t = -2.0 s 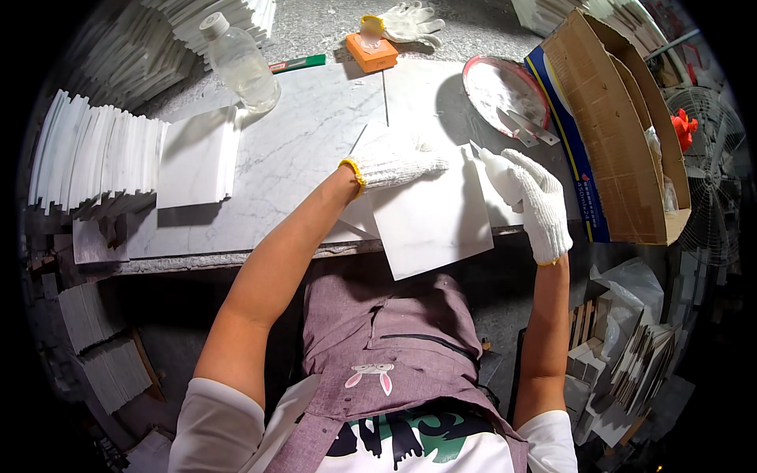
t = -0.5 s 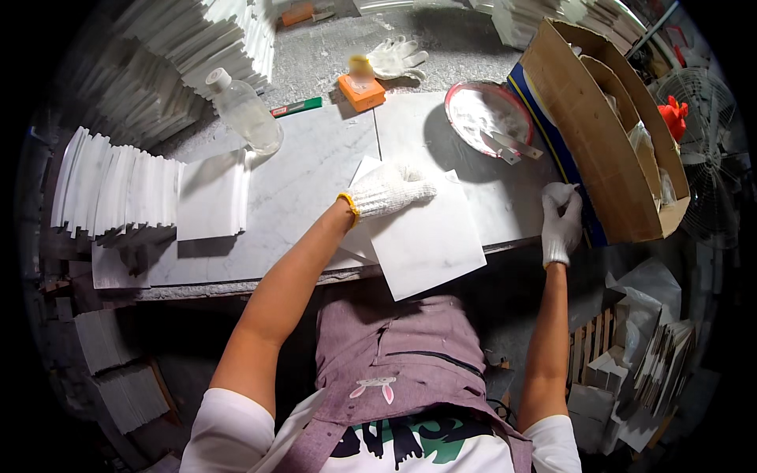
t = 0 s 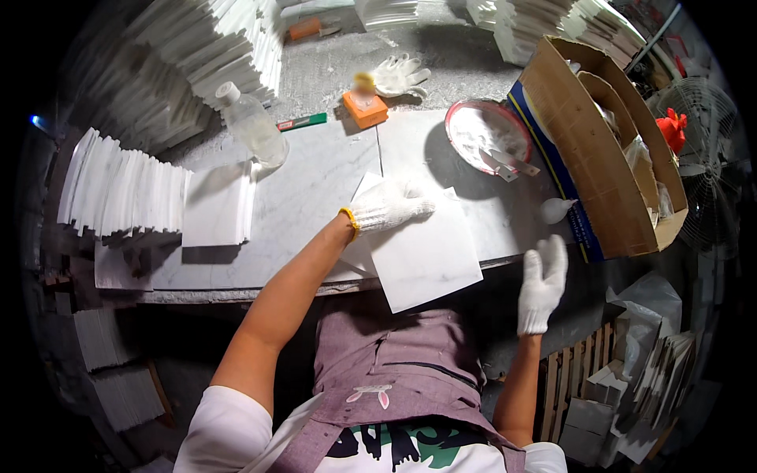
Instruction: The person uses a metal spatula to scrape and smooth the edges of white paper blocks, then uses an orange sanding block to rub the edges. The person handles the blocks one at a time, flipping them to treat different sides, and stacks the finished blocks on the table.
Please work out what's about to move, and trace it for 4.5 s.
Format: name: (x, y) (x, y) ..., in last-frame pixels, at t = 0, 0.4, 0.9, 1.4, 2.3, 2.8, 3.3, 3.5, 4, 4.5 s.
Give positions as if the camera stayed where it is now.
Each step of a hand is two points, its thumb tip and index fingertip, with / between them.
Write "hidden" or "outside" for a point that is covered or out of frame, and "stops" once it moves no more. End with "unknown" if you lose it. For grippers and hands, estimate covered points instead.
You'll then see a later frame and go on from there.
white square marble tile: (423, 248) (401, 272) (425, 229) (406, 245) (393, 251) (397, 242) stops
flat metal scraper blade: (498, 166) (498, 166) (498, 166) (498, 166) (498, 162) (461, 251) (441, 285) (485, 271) (447, 234) (439, 239)
left hand: (430, 210)/(418, 217) (419, 228)/(413, 234) (455, 186)/(433, 182) (395, 203)/(397, 206) (398, 207)/(394, 202) (456, 228)/(449, 233) (444, 312)/(444, 298) (439, 323)/(433, 310) (421, 319)/(437, 279) (412, 297)/(437, 279)
right hand: (530, 254)/(556, 236) (444, 273)/(434, 274) (475, 232)/(461, 239) (442, 267)/(431, 264) (513, 171)/(517, 168) (469, 262)/(465, 248) (459, 310)/(458, 298) (498, 290)/(493, 281) (478, 248)/(471, 231) (471, 245)/(464, 234)

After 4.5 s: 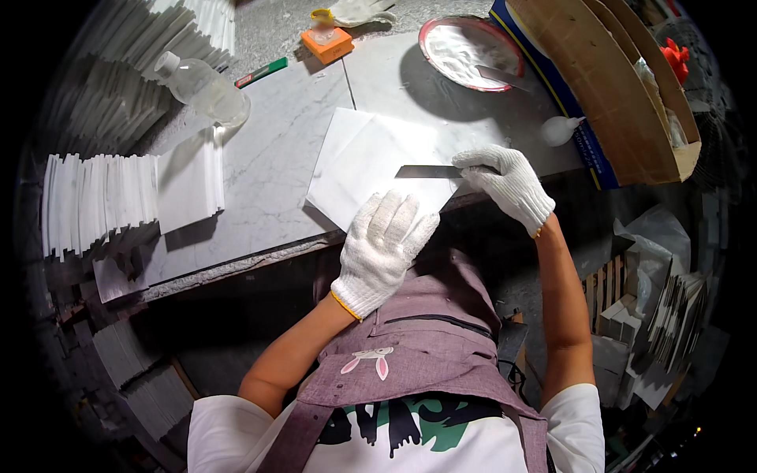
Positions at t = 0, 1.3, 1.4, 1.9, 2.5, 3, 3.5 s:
flat metal scraper blade: (431, 171) (430, 168) (427, 184) (435, 226) (430, 247) (415, 249) (494, 225)
left hand: (408, 241)/(433, 217) (409, 237)/(433, 218) (409, 237)/(433, 218) (441, 262)/(414, 209) (443, 260)/(438, 248) (435, 265)/(428, 254) (419, 274)/(429, 227)
right hand: (468, 175)/(459, 164) (465, 185)/(459, 171) (465, 199)/(458, 185) (468, 245)/(464, 216) (444, 275)/(445, 257) (447, 275)/(444, 239) (483, 248)/(475, 240)

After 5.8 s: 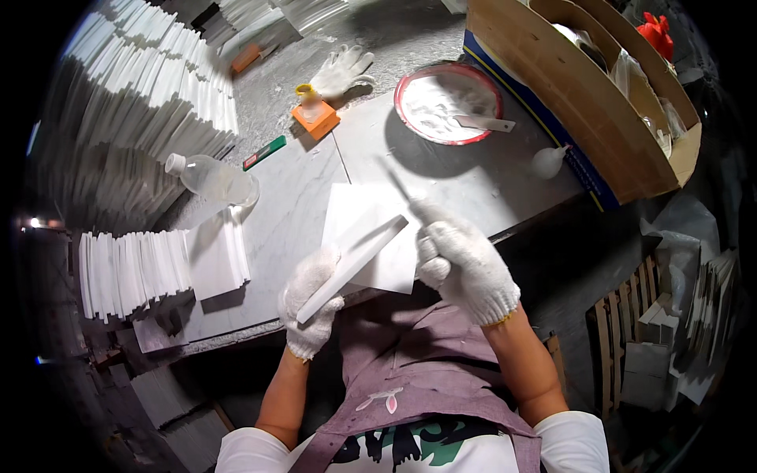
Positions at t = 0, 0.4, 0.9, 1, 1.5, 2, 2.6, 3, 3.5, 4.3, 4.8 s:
white square marble tile: (355, 267) (351, 296) (383, 362) (381, 363) (385, 366) (387, 370) (388, 372) (391, 376) (400, 389) (400, 388) (386, 381)
flat metal scraper blade: (397, 184) (500, 205) (413, 325) (421, 331) (419, 336) (421, 343) (425, 346) (478, 318) (404, 376) (414, 400) (465, 402)
left hand: (345, 297)/(330, 266) (287, 272)/(297, 259) (360, 308)/(373, 314) (360, 309)/(372, 313) (374, 317)/(381, 316) (379, 322)/(384, 322) (376, 327)/(378, 324) (373, 344)/(380, 329) (381, 367)/(390, 338) (380, 372)/(388, 343) (357, 359)/(364, 331)
right hand: (432, 225)/(405, 204) (503, 250)/(487, 209) (458, 319)/(434, 309) (460, 327)/(436, 318) (466, 331)/(436, 326) (465, 345)/(440, 333) (466, 351)/(448, 340) (503, 338)/(484, 320) (455, 384)/(434, 362) (463, 402)/(444, 383) (501, 396)/(486, 377)

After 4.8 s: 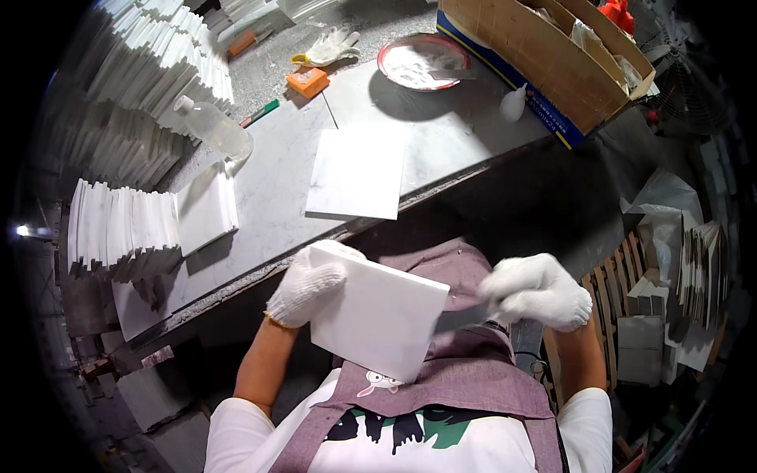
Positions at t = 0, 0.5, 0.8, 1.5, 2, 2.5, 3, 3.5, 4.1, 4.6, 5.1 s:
white square marble tile: (376, 311) (366, 159) (367, 167) (373, 167) stops
flat metal scraper blade: (464, 317) (534, 222) (530, 228) (468, 172) (443, 162) (390, 154) (453, 168) (462, 162) (457, 160) (453, 164) (457, 160)
flat metal scraper blade: (451, 74) (451, 74) (451, 74) (451, 74) (451, 74) (450, 77) (494, 101) (464, 158) (459, 155) stops
left hand: (346, 273)/(353, 255) (385, 210)/(399, 187) (403, 214)/(420, 189) (469, 202)/(469, 189) (439, 198)/(444, 191) (378, 184)/(385, 180) (435, 178)/(439, 166) (449, 165)/(443, 160) (446, 165)/(439, 160) stops
right hand: (502, 305)/(482, 286) (521, 263)/(510, 247) (515, 245)/(508, 238) (474, 212)/(479, 181) (449, 203)/(450, 171) (466, 90)/(468, 69) (506, 123)/(503, 117) (470, 180)/(473, 163) (463, 180)/(463, 162) stops

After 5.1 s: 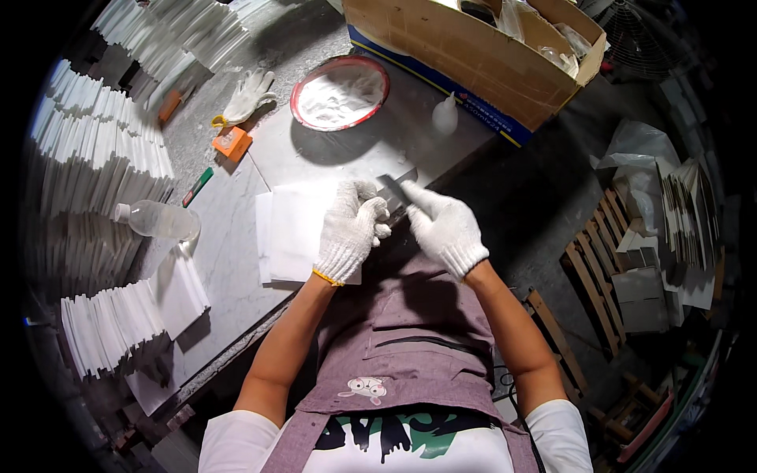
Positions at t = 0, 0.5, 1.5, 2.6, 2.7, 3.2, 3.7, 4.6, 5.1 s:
flat metal scraper blade: (394, 193) (394, 191) (394, 183) (397, 172) (405, 190) (400, 197) (399, 197) (393, 193) (321, 102)
flat metal scraper blade: (394, 189) (393, 190) (387, 194) (427, 172) (423, 172) (415, 184) (411, 182) (409, 188) (426, 186)
left hand: (380, 202)/(372, 198) (378, 200)/(372, 195) (380, 199)/(371, 194) (376, 199)/(374, 178) (378, 207)/(386, 190) (382, 210)/(387, 201) (381, 207)/(382, 201) (382, 210)/(382, 199) (303, 118)/(303, 112)
right hand: (408, 212)/(401, 189) (409, 212)/(399, 184) (410, 210)/(403, 186) (433, 197)/(431, 173) (435, 195)/(432, 171) (423, 206)/(420, 182) (416, 210)/(414, 185) (421, 207)/(414, 182) (431, 216)/(441, 180)

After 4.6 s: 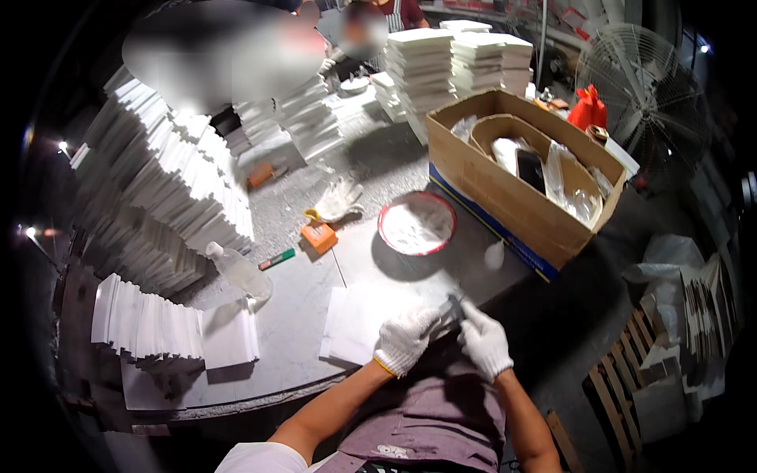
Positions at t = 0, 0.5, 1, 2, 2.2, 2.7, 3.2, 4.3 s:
white square marble tile: (364, 328) (364, 328) (364, 328) (380, 331) stops
flat metal scraper blade: (445, 310) (402, 227) (394, 238) stops
flat metal scraper blade: (457, 307) (471, 307) (456, 304) (432, 255) (438, 247) (428, 243) stops
orange sanding block: (318, 236) (318, 236) (318, 236) (318, 236) (318, 236) (318, 236) (314, 235) (288, 239)
left hand: (433, 321)/(436, 313) (386, 236)/(385, 230) (415, 270)/(404, 261) (356, 315)/(360, 319) (342, 315)/(343, 307) (340, 293)/(333, 268) (336, 262)/(328, 238) (306, 236)/(299, 224)
right hand: (464, 324)/(461, 303) (472, 331)/(483, 304) (456, 331)/(470, 298) (453, 258)/(453, 253) (448, 234)/(450, 233) (433, 259)/(433, 234) (377, 385)/(376, 372) (360, 398)/(358, 379)

